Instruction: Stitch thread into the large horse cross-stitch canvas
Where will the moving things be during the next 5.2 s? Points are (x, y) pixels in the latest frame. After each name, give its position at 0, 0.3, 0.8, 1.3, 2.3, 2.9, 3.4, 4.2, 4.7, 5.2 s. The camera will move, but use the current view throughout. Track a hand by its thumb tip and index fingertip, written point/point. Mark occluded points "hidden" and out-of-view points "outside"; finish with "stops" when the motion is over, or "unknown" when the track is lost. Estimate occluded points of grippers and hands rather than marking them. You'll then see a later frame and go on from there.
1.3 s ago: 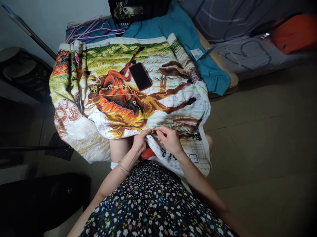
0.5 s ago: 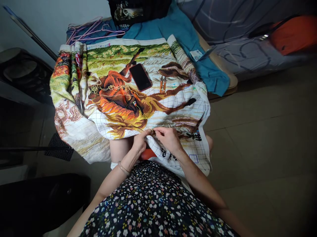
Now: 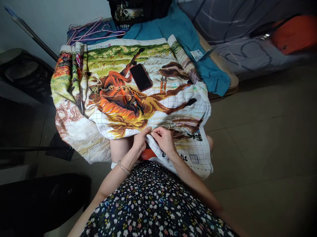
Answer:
needle with pale yellow thread: (152, 132) (151, 132) (151, 132) (185, 120) (154, 131) (151, 132) (151, 132) (151, 132) (152, 130) (152, 128)
right hand: (152, 132)/(152, 134) (152, 133)/(151, 134) (152, 131)/(152, 131) (203, 113)/(200, 115) (157, 132)/(151, 131) (152, 133)/(152, 134) (152, 132)/(150, 134) (151, 131)/(151, 133) (152, 130)/(156, 129) (153, 126)/(153, 128)

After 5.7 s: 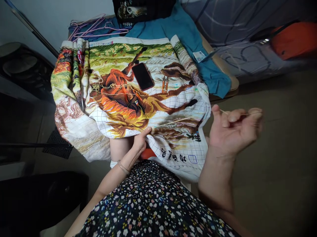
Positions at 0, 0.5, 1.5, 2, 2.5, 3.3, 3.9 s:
needle with pale yellow thread: (225, 113) (155, 130) (154, 129) (151, 131) (151, 131) (158, 126) (155, 130)
right hand: (243, 111)/(238, 117) (157, 131)/(153, 130) (156, 130)/(151, 132) (152, 132)/(151, 133) (152, 132)/(151, 132) (167, 119)/(167, 120) (158, 130)/(155, 130)

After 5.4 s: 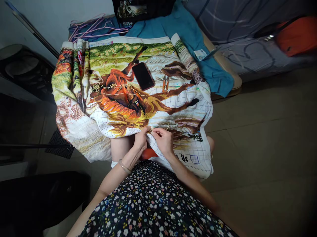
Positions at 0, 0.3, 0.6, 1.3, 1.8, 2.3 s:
needle with pale yellow thread: (152, 131) (153, 130) (162, 123) (155, 130) (154, 130) (152, 129)
right hand: (152, 131)/(151, 132) (153, 129)/(153, 127) (173, 117)/(172, 119) (157, 131)/(154, 130) (158, 130)/(152, 130) (156, 130)/(154, 133)

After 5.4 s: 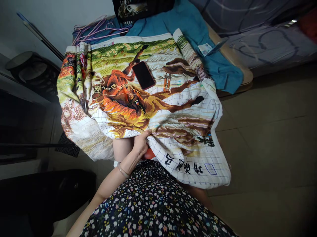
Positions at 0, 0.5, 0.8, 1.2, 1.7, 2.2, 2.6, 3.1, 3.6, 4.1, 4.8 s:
large horse cross-stitch canvas: (138, 103) (139, 104) (134, 102) (126, 97) (129, 96) stops
needle with pale yellow thread: hidden hidden hidden (153, 93) (182, 101) (149, 122) (147, 123) stops
left hand: (153, 130)/(148, 123) (152, 148)/(147, 145) unknown

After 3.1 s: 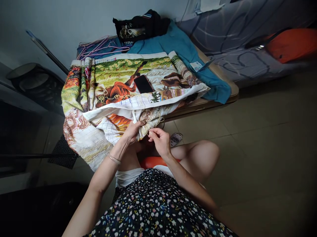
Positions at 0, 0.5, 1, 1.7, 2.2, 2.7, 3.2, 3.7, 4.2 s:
needle with pale yellow thread: (149, 130) (148, 130) (148, 130) (148, 129) (148, 130) (148, 130) (149, 130) (148, 130) (155, 124)
right hand: (150, 131)/(148, 131) (149, 130)/(148, 130) (150, 130)/(148, 130) (149, 129)/(147, 129) (149, 128)/(148, 129) (149, 129)/(148, 130) (149, 129)/(148, 130) (148, 129)/(148, 129) (156, 124)/(154, 123)

